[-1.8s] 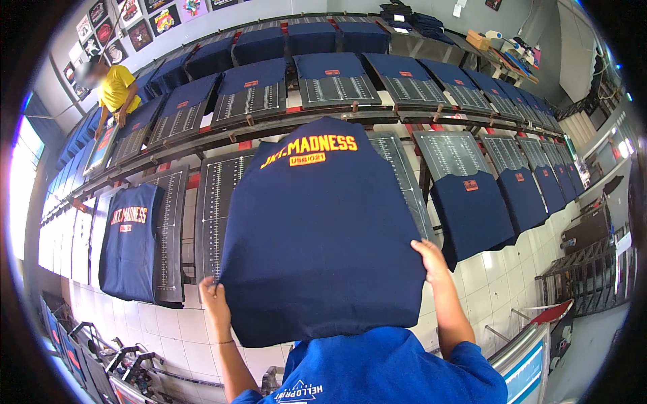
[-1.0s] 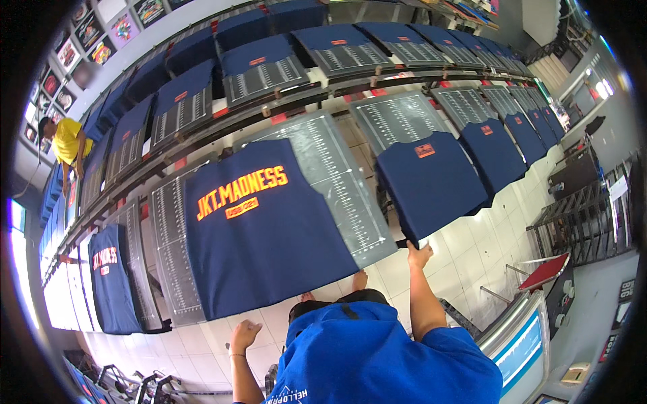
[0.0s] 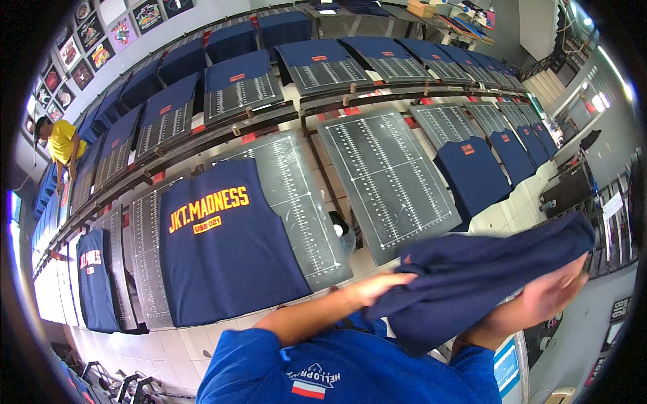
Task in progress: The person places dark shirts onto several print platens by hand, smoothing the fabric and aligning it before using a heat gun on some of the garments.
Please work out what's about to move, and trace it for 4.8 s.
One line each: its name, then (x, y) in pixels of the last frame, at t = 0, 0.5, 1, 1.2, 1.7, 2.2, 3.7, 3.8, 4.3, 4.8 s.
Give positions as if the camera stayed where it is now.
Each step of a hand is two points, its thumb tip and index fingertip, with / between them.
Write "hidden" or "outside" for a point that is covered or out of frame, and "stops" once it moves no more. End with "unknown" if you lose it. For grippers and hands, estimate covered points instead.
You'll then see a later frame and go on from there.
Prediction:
navy printed sleeveless shirt: (480, 278) (208, 247) (157, 155) (166, 225) (229, 253) (230, 246) (354, 147) (363, 195) (336, 227) (324, 214)
navy printed sleeveless shirt: (473, 177) (473, 177) (473, 177) (473, 177) (473, 177) (473, 177) (473, 177) (473, 177) (473, 177) (492, 175)
left hand: (415, 279)/(427, 283) (92, 260)/(98, 237) (50, 199)/(52, 192) (70, 275)/(69, 266) (180, 327)/(181, 327) (189, 332)/(185, 327) (116, 197)/(119, 172) (145, 246)/(149, 226) (270, 309)/(271, 307) (310, 259)/(309, 265)
right hand: (567, 273)/(565, 244) (304, 146)/(303, 135) (255, 49)/(244, 56) (275, 163)/(275, 151) (307, 276)/(308, 273) (319, 297)/(326, 289) (537, 124)/(522, 121) (514, 170)/(502, 171) (427, 255)/(424, 257) (463, 229)/(463, 230)

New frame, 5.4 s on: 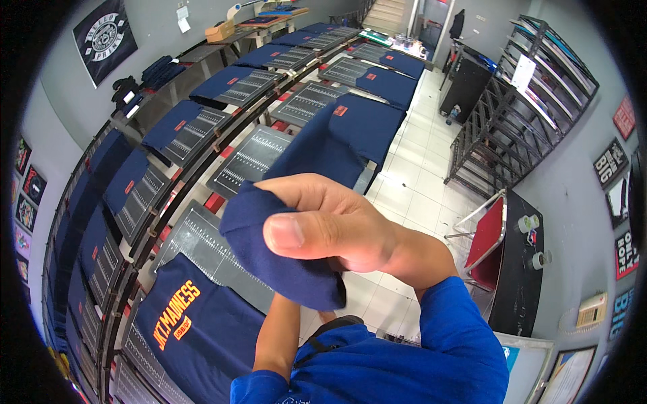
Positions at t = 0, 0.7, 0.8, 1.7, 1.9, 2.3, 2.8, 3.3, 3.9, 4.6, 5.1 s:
navy printed sleeveless shirt: (298, 187) (320, 364) (315, 365) (176, 207) (159, 297) (127, 280) (203, 349) (216, 338) (216, 334) (225, 320) (215, 333)
left hand: (305, 229)/(306, 220) outside/(151, 399) outside outside/(129, 403) unknown
right hand: (264, 230)/(240, 242) outside outside unknown

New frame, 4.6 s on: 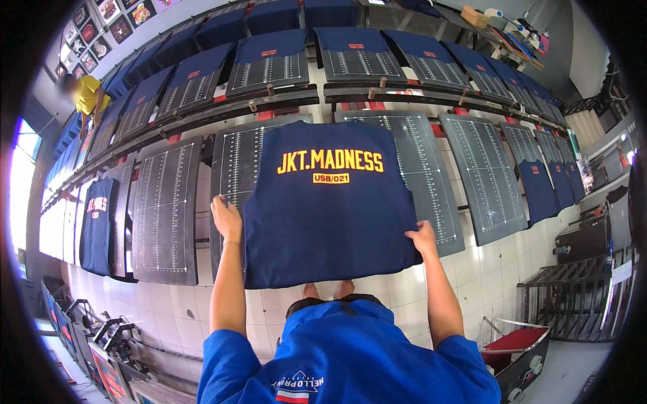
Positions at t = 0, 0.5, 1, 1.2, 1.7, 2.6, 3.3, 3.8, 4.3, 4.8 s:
navy printed sleeveless shirt: (330, 207) (332, 209) (333, 209) (332, 207) (322, 218) (79, 296) (44, 206) (91, 245) (106, 236) (108, 234)
left hand: (231, 205)/(225, 202) (250, 267)/(243, 269) (252, 273)/(245, 276) (254, 272)/(246, 274) (226, 259)/(235, 258) unknown
right hand: (414, 231)/(422, 225) (411, 262)/(416, 263) (420, 263)/(427, 265) (415, 262)/(427, 255) (450, 230)/(445, 219) (102, 173)/(115, 154) (40, 177)/(44, 173) (93, 271)/(98, 267) (118, 285)/(120, 284) (119, 275)/(124, 272)

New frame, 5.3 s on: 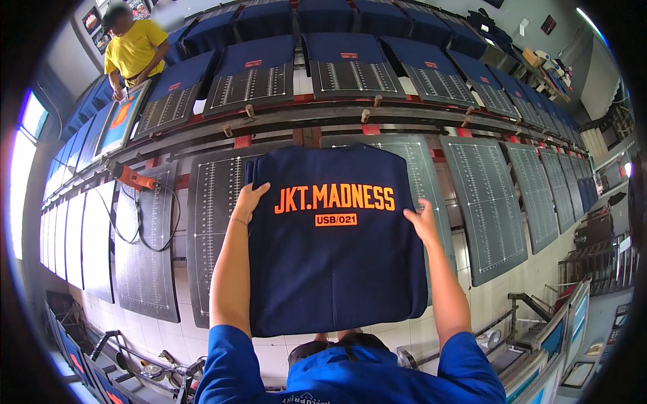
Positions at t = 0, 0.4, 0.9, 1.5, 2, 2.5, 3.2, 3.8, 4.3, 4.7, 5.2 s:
navy printed sleeveless shirt: (339, 242) (336, 242) (333, 242) (337, 242) (332, 252) (335, 326) (327, 225) (318, 233) stops
stack of navy printed shirts: (251, 174) (251, 174) (251, 174) (240, 257) hidden hidden (230, 254) (241, 249) hidden hidden hidden
left hand: (269, 186)/(263, 186) (260, 173)/(250, 170) (245, 261)/(236, 264) (259, 273)/(242, 271) (237, 277)/(242, 274) (158, 294)/(168, 287) (240, 288)/(238, 293) (301, 270)/(290, 249) (256, 233)/(238, 218) (181, 328)/(176, 321) (130, 380)/(132, 380)
right hand: (407, 213)/(422, 202) (401, 174)/(409, 168) (416, 263)/(427, 254) (413, 263)/(420, 261) (426, 264)/(419, 259) (517, 267)/(505, 257) (431, 266)/(430, 268) (396, 259)/(408, 241) (378, 171)/(391, 162) (170, 304)/(168, 293) (123, 321)/(126, 318)

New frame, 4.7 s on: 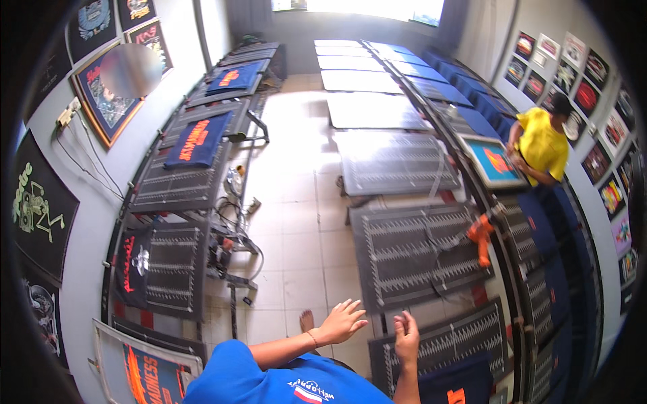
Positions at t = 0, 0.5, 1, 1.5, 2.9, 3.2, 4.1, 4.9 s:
folded navy printed shirt: (198, 140) (198, 140) (205, 130) (216, 83) (237, 70) (236, 74) (237, 50) (262, 62)
folded stack of navy printed shirts: (235, 78) (235, 78) (235, 78) (235, 78) (235, 78) (233, 78) (238, 62) (263, 81)
left hand: (364, 324)/(363, 310) (235, 183)/(234, 184) (204, 167)/(204, 173) (179, 99)/(174, 102) (245, 90)/(243, 93) (245, 93)/(247, 98) (241, 61)/(235, 64) (344, 71)/(345, 80)
right hand: (399, 322)/(404, 313) (323, 204)/(324, 206) (235, 116)/(241, 114) (236, 70)/(236, 71) (261, 68)/(264, 67) (256, 68)/(258, 71) (236, 31)/(231, 35) (185, 71)/(174, 77)

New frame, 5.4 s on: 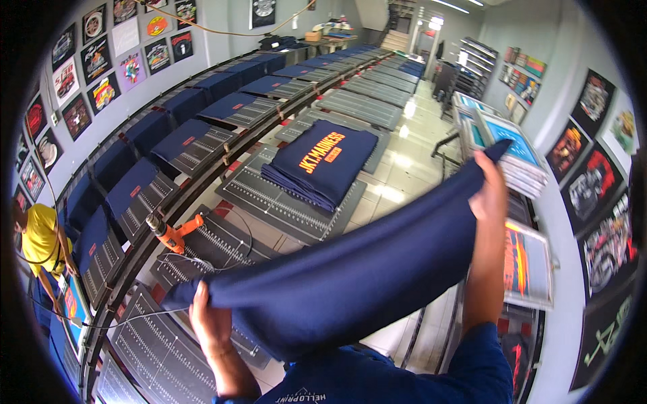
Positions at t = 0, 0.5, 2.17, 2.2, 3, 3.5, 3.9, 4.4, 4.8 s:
folded navy printed shirt: (354, 278) (325, 115) (361, 94) (365, 91) (421, 59) (411, 61) (398, 56) (394, 71) (395, 68)
folded stack of navy printed shirts: (354, 288) (331, 118) hidden hidden hidden hidden hidden hidden hidden
left hand: (198, 290)/(207, 278) (289, 148)/(290, 148) (332, 89)/(323, 89) (336, 84)/(328, 84) (389, 60)/(387, 62) (391, 56)/(390, 56) (394, 58)/(391, 58) (400, 89)/(398, 91) (405, 98)/(405, 100)
right hand: (481, 156)/(479, 150) (373, 86)/(373, 88) (378, 100)/(377, 102) (384, 96)/(382, 98) (442, 67)/(442, 67) (424, 52)/(425, 52) (408, 55)/(408, 56) (407, 78)/(411, 78) (393, 77)/(391, 75)

